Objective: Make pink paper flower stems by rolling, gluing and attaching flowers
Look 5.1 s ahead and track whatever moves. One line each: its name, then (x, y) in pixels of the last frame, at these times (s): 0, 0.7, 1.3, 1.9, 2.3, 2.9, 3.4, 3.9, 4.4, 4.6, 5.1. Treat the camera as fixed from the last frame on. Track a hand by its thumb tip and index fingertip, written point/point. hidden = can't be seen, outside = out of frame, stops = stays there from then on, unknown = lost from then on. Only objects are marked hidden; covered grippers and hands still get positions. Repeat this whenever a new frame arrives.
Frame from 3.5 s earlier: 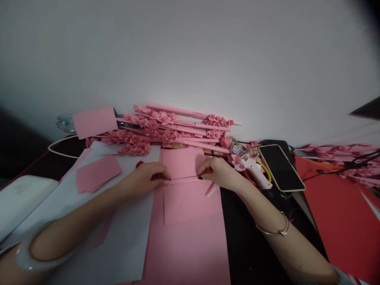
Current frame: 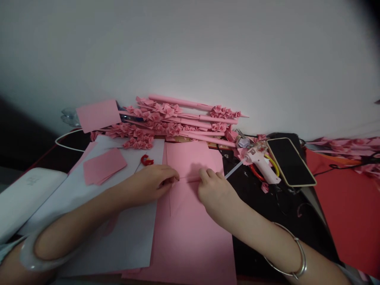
narrow pink paper strip: (189, 180) (188, 179) (189, 180) (188, 182) (185, 184) (180, 188) (181, 193) (195, 189) (217, 195) (228, 189) (236, 175)
pink paper sheet: (192, 184) (192, 184) (192, 184) (192, 184) (197, 179) stops
left hand: (171, 182)/(179, 183) (173, 177)/(176, 180) (175, 179)/(179, 180) (174, 183)/(173, 182) (177, 185)/(179, 185) (175, 178)/(180, 184) (177, 182)/(188, 180) (179, 186)/(190, 179) (177, 187)/(190, 179) (177, 187)/(191, 178) (177, 188)/(193, 183)
right hand: (202, 188)/(201, 190) (205, 176)/(204, 178) (206, 175)/(204, 177) (207, 175)/(202, 176) (190, 185)/(186, 186) (187, 189)/(180, 187) (189, 195)/(182, 195) (199, 202)/(186, 202) (233, 196)/(222, 207) (237, 186)/(231, 195) (242, 179)/(237, 175)

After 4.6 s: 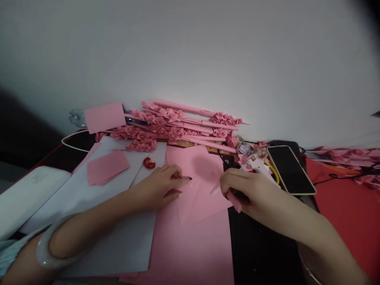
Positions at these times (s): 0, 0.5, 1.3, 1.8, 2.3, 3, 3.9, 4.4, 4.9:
narrow pink paper strip: (229, 195) (237, 181) (234, 180) (229, 181) (223, 182) (221, 182) (213, 172) (209, 181) (207, 186)
left hand: (178, 191)/(192, 182) (178, 191)/(193, 187) (192, 190)/(196, 191) (195, 190)/(191, 191) (192, 183)/(188, 191) (187, 175)/(186, 181) (187, 163)/(183, 175) (186, 164)/(181, 171) (192, 184)/(190, 175)
right hand: (237, 192)/(231, 200) (242, 185)/(237, 181) (241, 185)/(239, 182) (252, 187)/(238, 185) (257, 183)/(238, 186) (252, 183)/(236, 187) (224, 192)/(224, 187) (223, 193)/(222, 181) (223, 192)/(222, 183)

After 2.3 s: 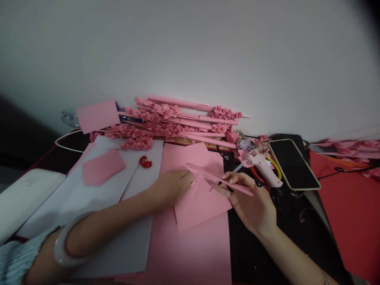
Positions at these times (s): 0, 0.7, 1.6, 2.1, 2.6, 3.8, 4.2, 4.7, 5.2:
narrow pink paper strip: (221, 180) (219, 180) (211, 170) (206, 179) (205, 184) (199, 184) (201, 192) (201, 192) (201, 186)
left hand: (189, 181)/(186, 189) (184, 173)/(183, 179) (182, 161)/(179, 174) (182, 162)/(177, 169) (189, 183)/(187, 174) (189, 182)/(190, 179) (190, 184)/(191, 178) (190, 184)/(190, 176) (186, 171)/(187, 164)
right hand: (257, 181)/(236, 184) (251, 180)/(234, 185) (222, 190)/(222, 185) (221, 191)/(221, 178) (221, 190)/(220, 181) (220, 188)/(217, 196) (217, 196)/(216, 208) (215, 197)/(214, 208) (218, 194)/(219, 206)

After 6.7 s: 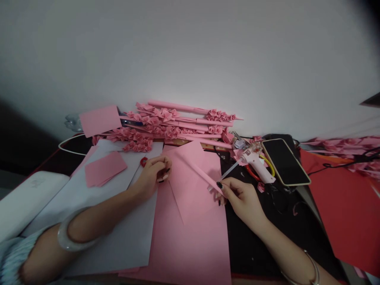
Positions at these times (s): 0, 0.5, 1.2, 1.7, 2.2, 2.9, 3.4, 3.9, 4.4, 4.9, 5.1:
left hand: (168, 168)/(166, 170) (172, 160)/(177, 162) (168, 154)/(168, 146) (192, 185)/(184, 183) (188, 181)/(184, 189) (183, 173)/(184, 178) (193, 190)/(199, 184) (189, 193)/(193, 189) (186, 195)/(190, 193) (187, 210)/(201, 187) (190, 212)/(204, 194)
right hand: (219, 184)/(219, 194) (220, 184)/(220, 196) (223, 183)/(223, 195) (218, 181)/(216, 193) (212, 179)/(211, 190) (215, 178)/(215, 187) stops

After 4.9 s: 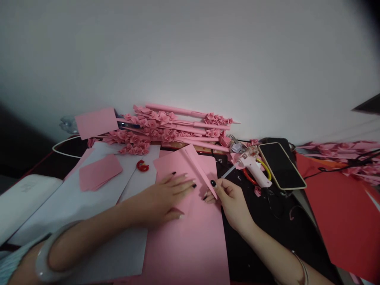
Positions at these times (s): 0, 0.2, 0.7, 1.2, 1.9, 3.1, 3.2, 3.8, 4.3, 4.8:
narrow pink paper strip: (200, 173) (200, 172) (199, 172) (191, 185) (194, 187) (179, 165) (171, 155) (161, 153) (157, 153) (157, 153)
pink paper sheet: (190, 188) (190, 188) (190, 188) (190, 188) (190, 188) (190, 188) (190, 188) (190, 188) (189, 188) (182, 176)
left hand: (182, 215)/(197, 191) (186, 217)/(200, 199) (181, 187)/(187, 171) (184, 179)/(181, 171) (184, 182)/(182, 183) (175, 175)/(182, 168) (168, 165)/(173, 159) (159, 155)/(162, 155) (167, 165)/(170, 166) (162, 154)/(152, 132)
right hand: (211, 182)/(211, 191) (212, 182)/(211, 191) (211, 182)/(211, 191) (208, 190)/(208, 202) (209, 197)/(202, 189) (221, 183)/(220, 182) (227, 180)/(226, 186) (221, 181)/(216, 178) (196, 162)/(196, 150) (205, 156)/(216, 163)

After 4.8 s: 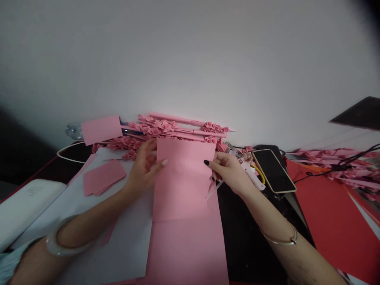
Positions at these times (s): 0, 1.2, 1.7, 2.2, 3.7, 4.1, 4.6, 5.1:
pink paper sheet: (184, 179) (188, 194) (185, 215) (183, 221) (192, 225) stops
left hand: (165, 160)/(156, 139) (176, 171)/(180, 165) (177, 182)/(185, 182) (171, 170)/(175, 176) (178, 176)/(184, 173) (175, 182)/(186, 180) (177, 191)/(193, 184) (174, 189)/(191, 182)
right hand: (205, 161)/(214, 168) (249, 169)/(251, 161) (214, 180)/(212, 177) (210, 189)/(208, 192) (206, 182)/(194, 178) (206, 183)/(196, 175) (199, 192)/(193, 177) (195, 195)/(193, 177)

